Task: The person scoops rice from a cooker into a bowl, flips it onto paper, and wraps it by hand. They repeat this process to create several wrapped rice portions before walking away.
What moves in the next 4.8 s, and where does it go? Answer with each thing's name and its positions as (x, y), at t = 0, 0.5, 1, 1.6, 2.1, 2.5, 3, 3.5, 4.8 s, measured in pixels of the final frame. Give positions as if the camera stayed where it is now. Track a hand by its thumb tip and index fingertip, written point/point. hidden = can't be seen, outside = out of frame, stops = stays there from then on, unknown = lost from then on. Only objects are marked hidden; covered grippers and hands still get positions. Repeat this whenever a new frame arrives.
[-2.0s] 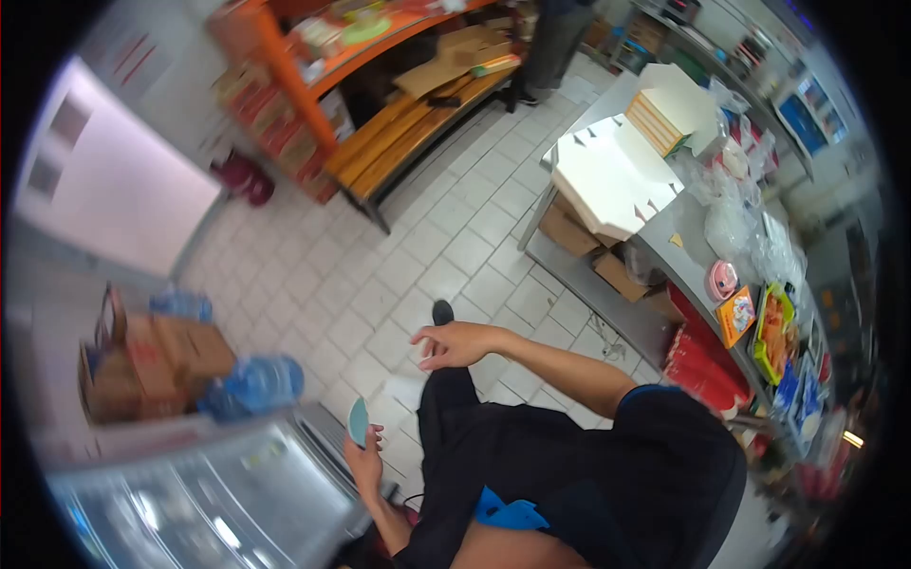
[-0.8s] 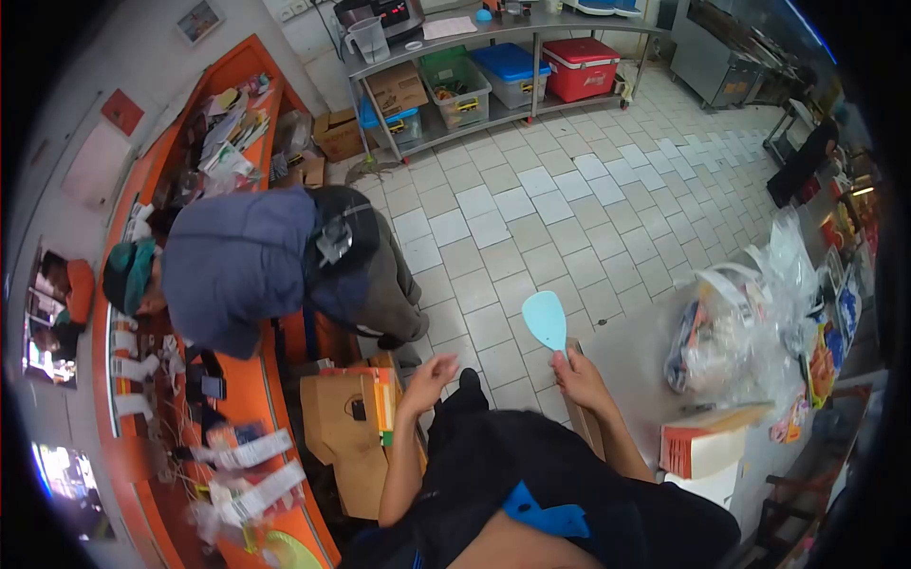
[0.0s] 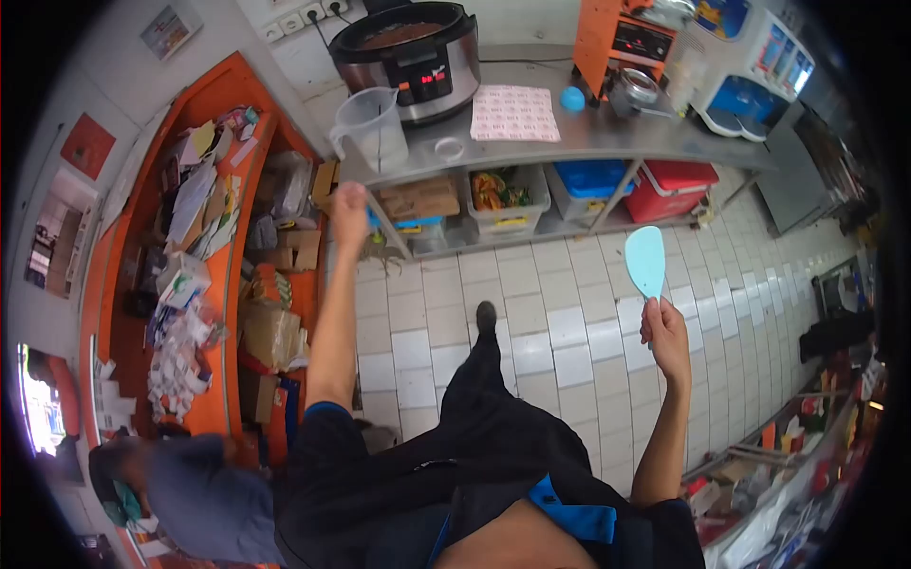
light blue rice paddle: (646, 267) (618, 329) hidden hidden (626, 215) (460, 3) (394, 38) (413, 21) (377, 32)
clear plastic measuring jug: (373, 129) (380, 139) (533, 60) (521, 25) stops
small blue bowl: (572, 100) (572, 100) (572, 100) (572, 100) (571, 76) (320, 69) (319, 72) (321, 62) (326, 66)
left hand: (358, 185)/(354, 181) (333, 146)/(337, 148) (489, 51)/(494, 56) (512, 21)/(504, 33) (580, 82)/(572, 70) (309, 59)/(303, 64) (303, 76)/(304, 75) (306, 63)/(306, 64) (308, 70)/(308, 72)
right hand: (652, 295)/(645, 318) (612, 332)/(613, 348) (633, 241)/(633, 255) (634, 234)/(635, 247) (631, 220)/(637, 227) outside/(481, 4) (416, 33)/(417, 31) (420, 14)/(424, 13) (391, 23)/(394, 21)

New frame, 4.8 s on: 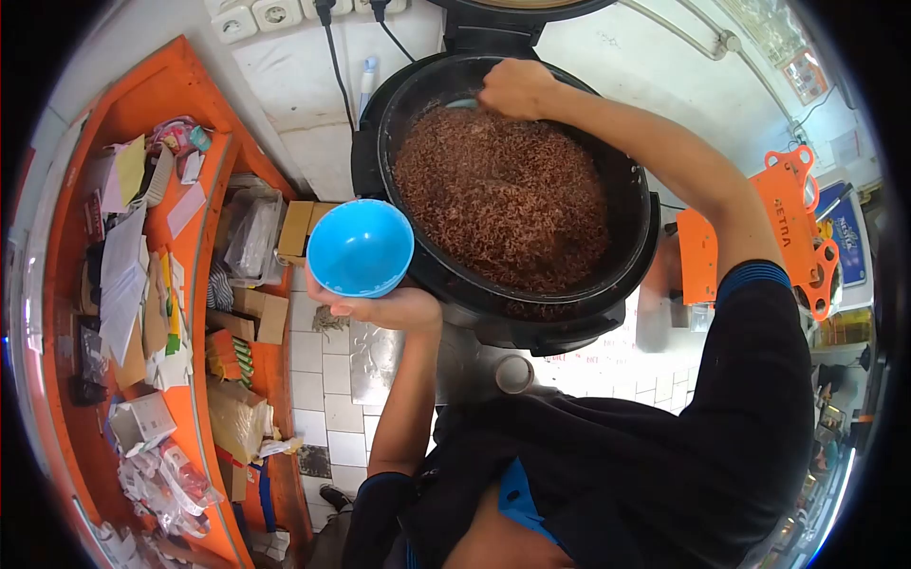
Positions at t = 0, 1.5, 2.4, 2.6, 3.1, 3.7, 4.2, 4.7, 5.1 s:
light blue rice paddle: (464, 104) hidden (531, 100) (496, 124) (581, 125) (582, 106) (583, 87) (534, 97) (558, 157)
small blue bowl: (360, 249) (531, 206) (490, 129) (507, 130) (481, 122) (520, 200) (510, 116) (507, 121) (631, 388)
left hand: (325, 309)/(313, 250) (547, 147)/(521, 170) (476, 84)/(505, 97) (485, 78)/(509, 95) (485, 79)/(487, 99) (554, 165)/(524, 161) (501, 80)/(536, 92) (498, 91)/(548, 94) (641, 354)/(661, 355)
right hand: (502, 98)/(506, 94) (583, 227)/(585, 212) (608, 140)/(592, 177) (571, 156)/(556, 186) (636, 164)/(637, 171) (578, 192)/(574, 178) (675, 149)/(665, 147) (624, 119)/(608, 130) (684, 386)/(646, 367)

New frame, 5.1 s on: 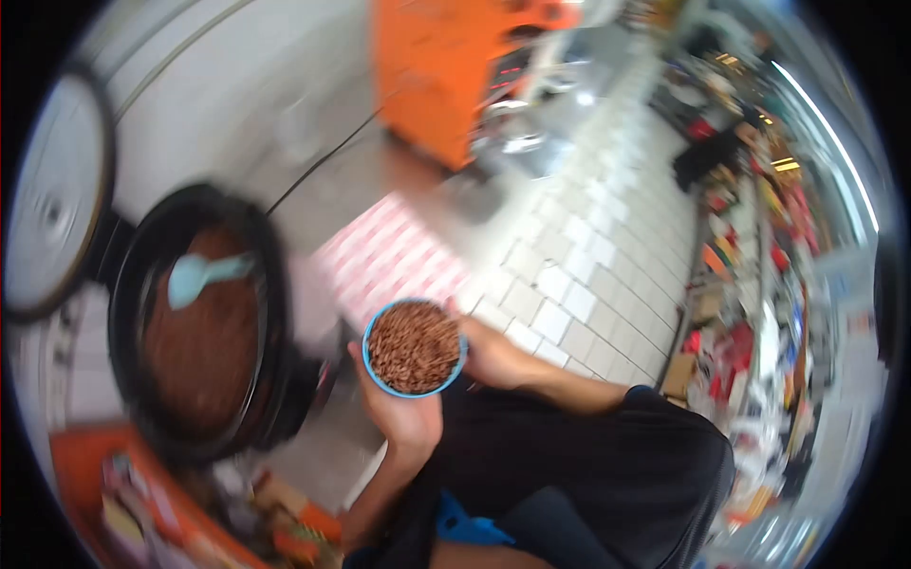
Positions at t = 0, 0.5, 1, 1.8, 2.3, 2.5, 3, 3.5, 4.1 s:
small blue bowl: (414, 349) (457, 256) (395, 237) (399, 180) stops
orange cup sealing machine: (463, 64) (463, 64) (463, 64) (463, 64) (463, 64) (489, 71) (475, 66) stops
left hand: (349, 347)/(383, 311) (425, 291)/(390, 283) (427, 300)/(392, 286) (409, 305)/(395, 287) (419, 295)/(415, 282) (427, 279)/(416, 276) (414, 279)/(405, 275) (383, 298)/(382, 306) (413, 274)/(391, 268)
right hand: (450, 296)/(408, 317) (463, 217)/(440, 234) (396, 240)/(383, 209) (453, 227)/(443, 223) (571, 161)/(554, 161) (533, 122)/(518, 124) (440, 240)/(430, 236) (421, 235)/(431, 236) (387, 256)/(367, 246)

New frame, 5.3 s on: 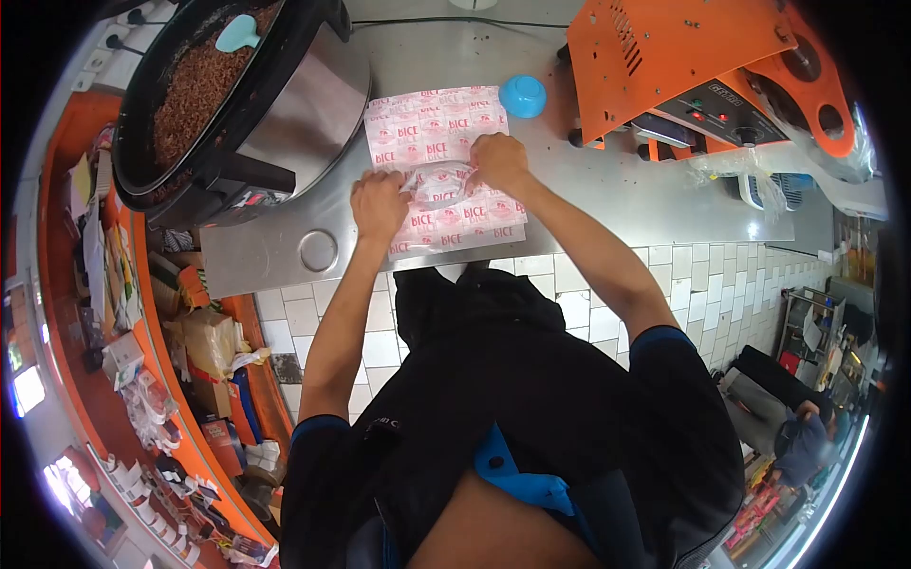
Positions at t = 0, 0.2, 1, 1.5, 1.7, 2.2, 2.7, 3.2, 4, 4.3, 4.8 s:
light blue rice paddle: (239, 34) (239, 34) (239, 34) (239, 34) (239, 34) (237, 28) (213, 77) (187, 86) (183, 71) (189, 45) (168, 67)
small blue bowl: (522, 97) (522, 97) (522, 97) (510, 141) (341, 275) (112, 239) (123, 190) (86, 187) (177, 83) (167, 80) (150, 79)
pink printed rice wrapper: (438, 185) (443, 185) (569, 191) stops
left hand: (407, 189)/(399, 181) (424, 195)/(419, 192) (547, 126)/(523, 93) (523, 162)/(503, 111) (292, 279)/(310, 232) (91, 275)/(94, 237) (102, 225)/(110, 196) (66, 215)/(67, 199) (142, 71)/(175, 70) (134, 78)/(167, 63) (117, 72)/(147, 52)
right hand: (475, 167)/(480, 162) (464, 187)/(468, 175) (568, 197)/(582, 187) (549, 165)/(564, 157) (518, 115)/(530, 100) (264, 27)/(267, 16) (218, 50)/(220, 41) (175, 81)/(173, 83) (166, 107)/(172, 85) (170, 41)/(203, 36) (133, 88)/(177, 95)

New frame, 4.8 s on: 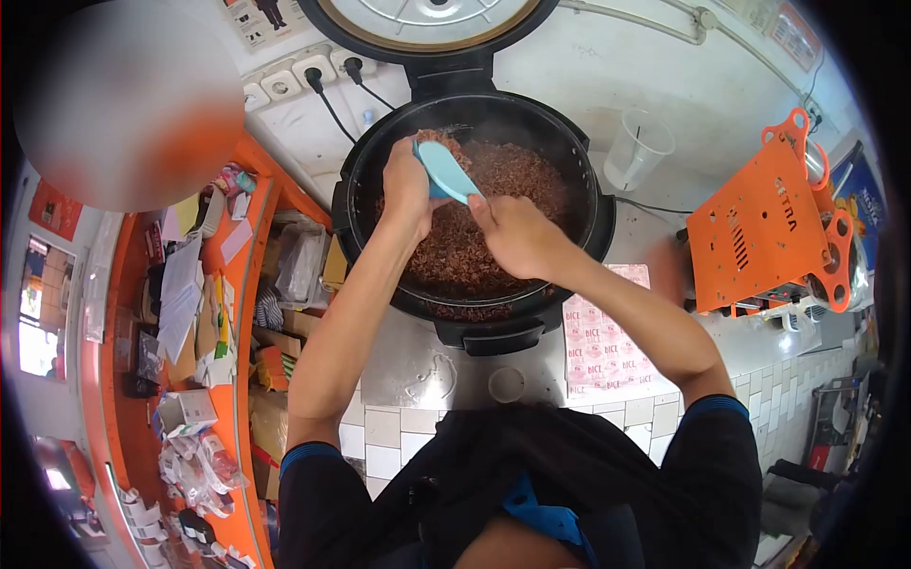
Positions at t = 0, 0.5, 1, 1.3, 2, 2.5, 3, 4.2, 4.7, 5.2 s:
light blue rice paddle: (448, 172) (472, 141) (503, 164) (520, 177) stops
small blue bowl: (434, 174) (428, 170) (523, 222) (651, 357) (646, 263) stops
pink printed rice wrapper: (608, 334) (608, 334) (608, 334) (608, 334) (608, 334) (614, 323) (611, 314) (597, 346) (646, 350) (662, 384)
left hand: (406, 139)/(440, 141) (401, 147)/(434, 139) (465, 218)/(495, 191) (616, 350)/(614, 330) (591, 375)/(595, 369) (606, 355)/(606, 352) (605, 343)/(595, 334) (582, 350)/(582, 341) (654, 355)/(643, 349) (672, 374)/(662, 362)
right hand: (469, 187)/(494, 222) (483, 170)/(492, 191) (590, 238)/(543, 219) (690, 339)/(654, 331) (646, 269)/(667, 250) (655, 346)/(654, 342) (641, 313)/(644, 308) (620, 350)/(621, 332) (647, 359)/(646, 350) (685, 364)/(708, 344)

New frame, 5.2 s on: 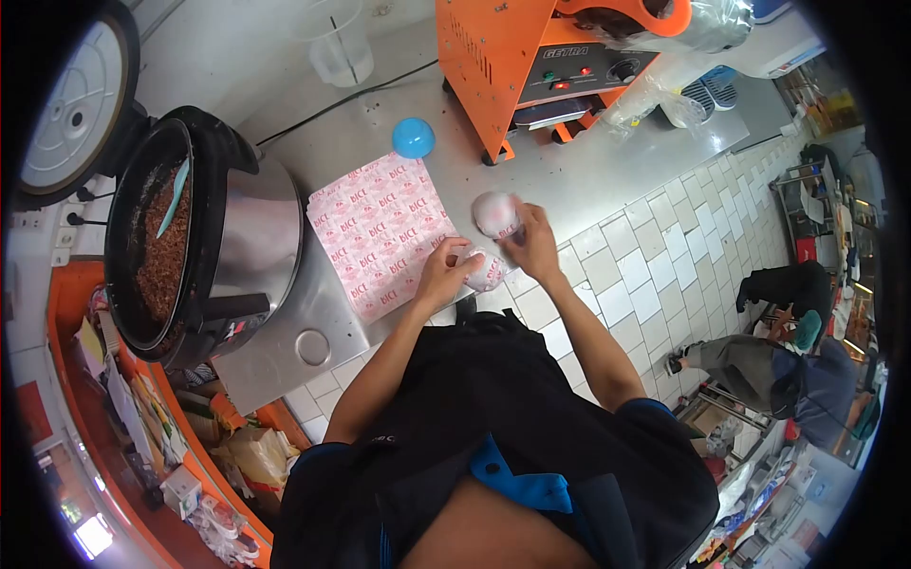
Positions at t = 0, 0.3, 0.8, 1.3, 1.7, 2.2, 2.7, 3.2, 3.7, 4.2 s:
small blue bowl: (413, 138) (413, 138) (413, 138) (413, 138) (413, 138) (413, 138) (413, 138) (413, 138) (413, 138) (355, 198)
orange cup sealing machine: (548, 64) (548, 64) (548, 64) (553, 21) (541, 24) outside outside outside stops
pink printed rice wrapper: (495, 213) (484, 188) (500, 216) (500, 216) (500, 216) (500, 216) (500, 216) (488, 214) (418, 185) (424, 179)
pink printed rice wrapper: (483, 269) (454, 220) (453, 201) (452, 183) (452, 183) (452, 183) (452, 183) (452, 183) hidden hidden
left hand: (479, 255)/(468, 243) (461, 213)/(438, 198) (492, 152)/(457, 120) (499, 139)/(470, 126) (488, 161)/(466, 132) (482, 108)/(462, 87) (489, 109)/(453, 91) (397, 277)/(383, 258) (318, 334)/(320, 313) (280, 317)/(311, 306)
right hand: (502, 232)/(522, 193) (492, 206)/(502, 174) (614, 136)/(612, 126) (570, 119)/(566, 122) (551, 151)/(550, 137) (550, 84)/(542, 82) (551, 81)/(545, 87) (500, 229)/(480, 188) (439, 188)/(441, 148) (337, 198)/(356, 181)

